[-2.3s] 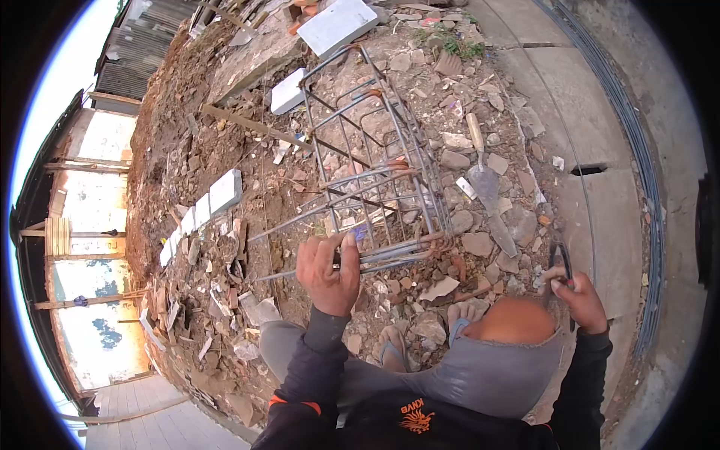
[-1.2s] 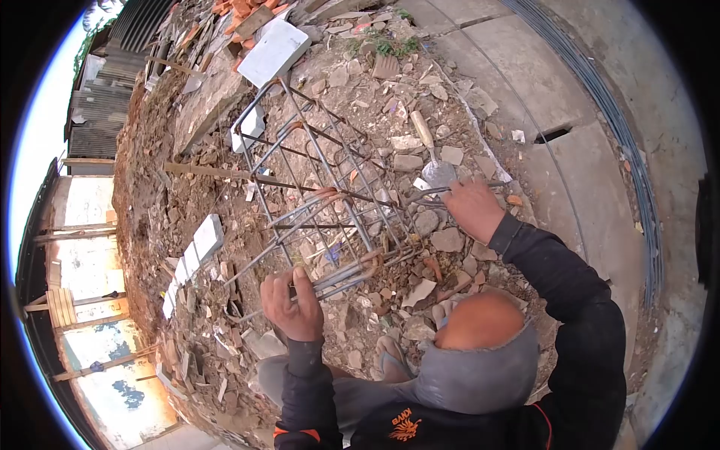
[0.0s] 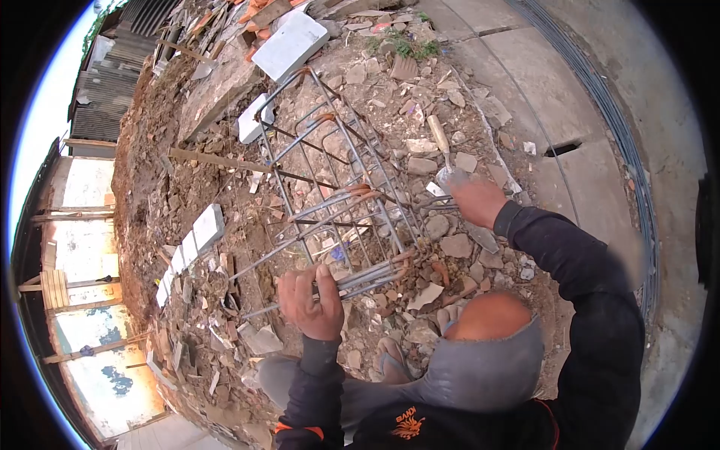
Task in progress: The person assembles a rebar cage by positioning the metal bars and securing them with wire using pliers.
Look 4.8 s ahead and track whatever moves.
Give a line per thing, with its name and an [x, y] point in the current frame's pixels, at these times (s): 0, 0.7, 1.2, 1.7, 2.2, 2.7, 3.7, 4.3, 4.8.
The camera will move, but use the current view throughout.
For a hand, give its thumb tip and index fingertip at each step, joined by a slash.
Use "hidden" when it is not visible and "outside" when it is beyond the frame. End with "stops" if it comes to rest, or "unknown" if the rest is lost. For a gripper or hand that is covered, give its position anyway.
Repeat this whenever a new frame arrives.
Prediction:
rebar cage: [335, 189] [348, 188] [349, 188] [351, 189] [354, 187] [356, 191] [323, 198] [343, 185] [344, 180]
metal pliers: [441, 202] [438, 232] [447, 223] [433, 219] [453, 285] [453, 285] [453, 285] [453, 285] hidden
left hand: [322, 267]/[321, 271] [304, 270]/[306, 275] [302, 271]/[306, 273] [302, 271]/[306, 273] [305, 268]/[308, 272] [305, 267]/[307, 272] [303, 270]/[302, 273] [307, 266]/[306, 272] [308, 266]/[307, 271]
right hand: [465, 202]/[464, 198] [445, 245]/[456, 246] [457, 234]/[466, 224] [449, 231]/[453, 229] [433, 221]/[437, 218] [426, 222]/[421, 209] [457, 146]/[452, 151] [416, 221]/[411, 208] [404, 218]/[401, 192]

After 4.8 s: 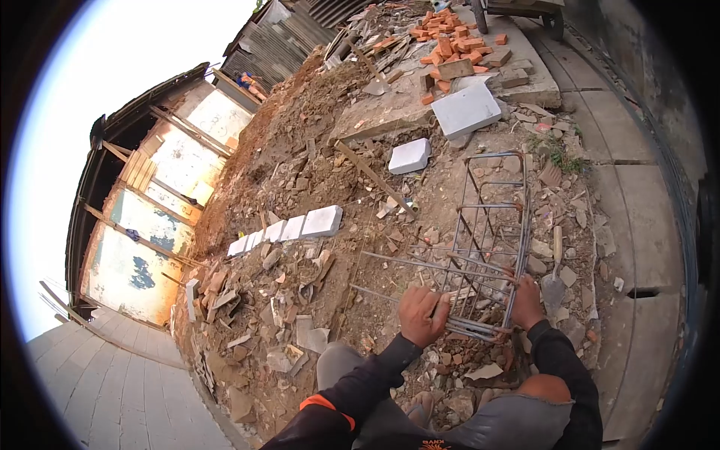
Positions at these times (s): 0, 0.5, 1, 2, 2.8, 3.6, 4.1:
right hand: [508, 299]/[515, 278] [504, 300]/[513, 278] [506, 300]/[507, 278] [518, 312]/[520, 314] [506, 323]/[510, 305] [508, 332]/[507, 321] [516, 304]/[510, 306]

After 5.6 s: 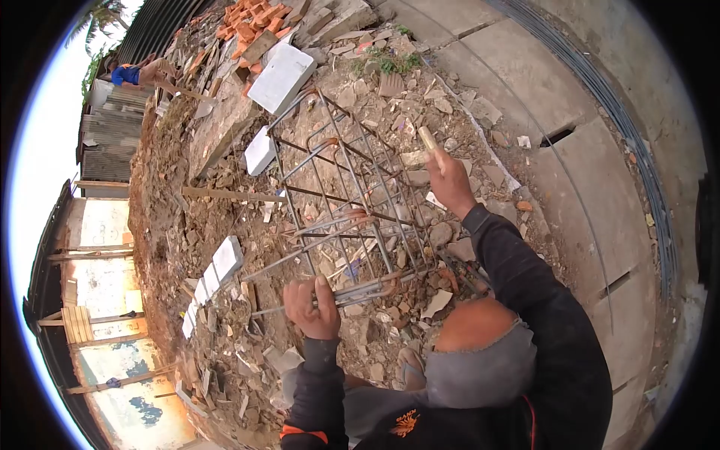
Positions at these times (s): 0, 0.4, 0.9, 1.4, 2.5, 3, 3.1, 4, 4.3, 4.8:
rebar cage: [343, 200] [337, 208] [339, 216] [339, 216] [343, 207] stops
metal pliers: [448, 273] [448, 273] [448, 273] [448, 273] [457, 261] [458, 203] [440, 174] [420, 158] [428, 198] [429, 186]
left hand: [317, 278]/[318, 285] [296, 284]/[298, 287] [432, 311]/[421, 314] [429, 306]/[412, 291] [296, 217]/[298, 218] [289, 209]/[291, 219] stops
right hand: [428, 157]/[430, 160] [470, 277]/[472, 274] unknown

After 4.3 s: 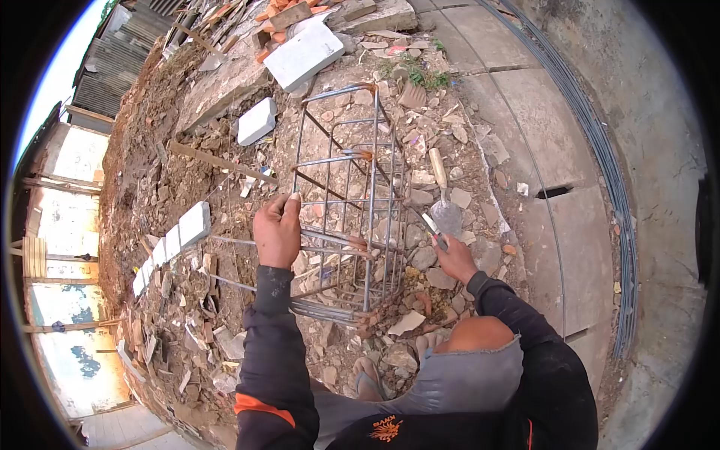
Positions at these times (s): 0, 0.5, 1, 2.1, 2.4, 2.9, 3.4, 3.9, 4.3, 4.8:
metal pliers: [428, 223] [436, 213] [442, 219] [431, 234] [412, 244] [434, 301] [429, 295] stops
left hand: [294, 198]/[294, 209] [294, 201]/[293, 212] [293, 200]/[294, 208] [296, 207]/[296, 228] [303, 203]/[297, 213] [302, 205]/[291, 205] [303, 207]/[293, 206] [303, 205]/[294, 209] [305, 207]/[293, 204] [305, 205]/[293, 201]
right hand: [435, 243]/[443, 240] [457, 227]/[460, 213] [446, 225]/[453, 233] [439, 254]/[443, 246] [421, 263]/[423, 249] [435, 311]/[442, 291] [399, 211]/[404, 191] [397, 209]/[403, 194] [394, 210]/[399, 194] [397, 203]/[401, 198]

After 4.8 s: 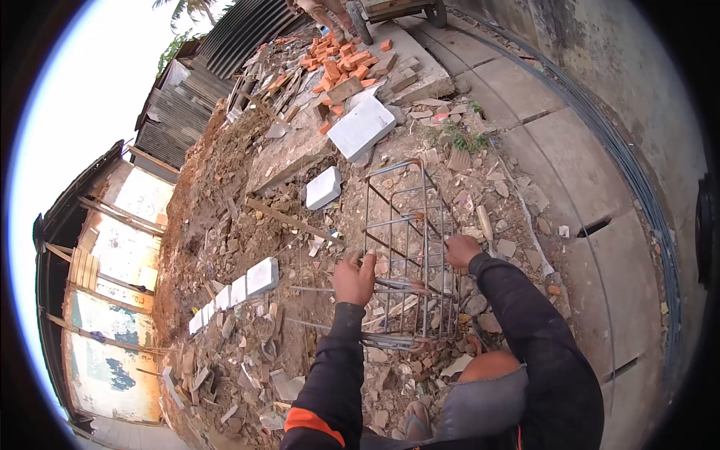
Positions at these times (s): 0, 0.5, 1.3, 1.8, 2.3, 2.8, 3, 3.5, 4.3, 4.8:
rebar cage: [407, 259] [405, 259] [410, 260] [412, 260] [400, 263] [399, 267] [390, 267] [347, 276] [391, 273] [399, 276]
left hand: [372, 252]/[362, 251] [373, 253]/[363, 254] [373, 252]/[367, 258] [372, 255]/[362, 257] [365, 253]/[364, 258] [370, 237]/[377, 239] [369, 213]/[371, 227] [310, 212]/[282, 238] [404, 271]/[386, 272] [431, 299]/[420, 275]
right hand: [448, 255]/[452, 250] [444, 261]/[449, 256] [461, 272]/[463, 269] [475, 304]/[477, 302] [474, 261]/[479, 244] [480, 226]/[485, 210] [541, 264]/[543, 253] [515, 328]/[519, 322] [495, 363]/[495, 358] [494, 370]/[491, 367]

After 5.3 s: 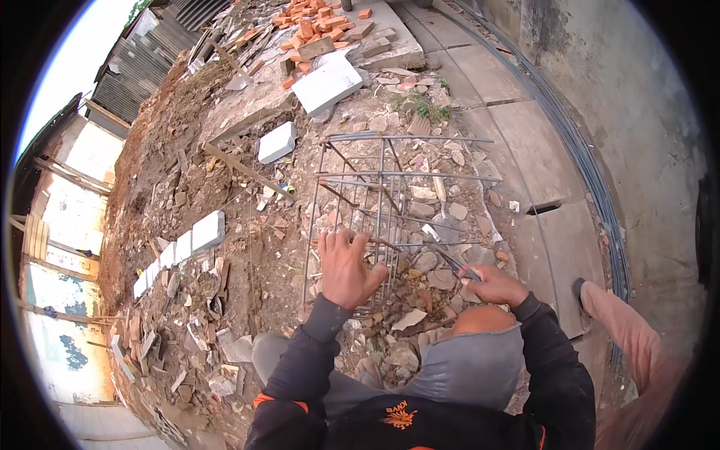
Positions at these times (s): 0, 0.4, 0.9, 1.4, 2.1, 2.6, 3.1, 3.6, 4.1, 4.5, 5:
rebar cage: [362, 214] [337, 215] [335, 216] [332, 222] [335, 219] [336, 219] [336, 217] [340, 215] [328, 215] stops
metal pliers: [452, 261] [489, 251] [427, 272] [415, 278] [414, 276] [413, 278] [408, 274] [408, 268] [405, 274] [402, 276] [410, 277]
left hand: [379, 267]/[367, 237] [320, 251]/[311, 232] [334, 244]/[326, 230] [331, 247]/[324, 233] [336, 250]/[329, 235] [338, 251]/[331, 235] [328, 250]/[323, 235] [330, 250]/[324, 233] [318, 245]/[313, 229] stops
right hand: [465, 287]/[465, 281] [503, 276]/[500, 271] [440, 288]/[440, 279] [419, 273]/[412, 279] [420, 269]/[411, 281] [419, 273]/[401, 277] [408, 288]/[404, 287] [417, 277]/[419, 269] [409, 285]/[412, 288] [410, 274]/[400, 286] [416, 264]/[403, 279]

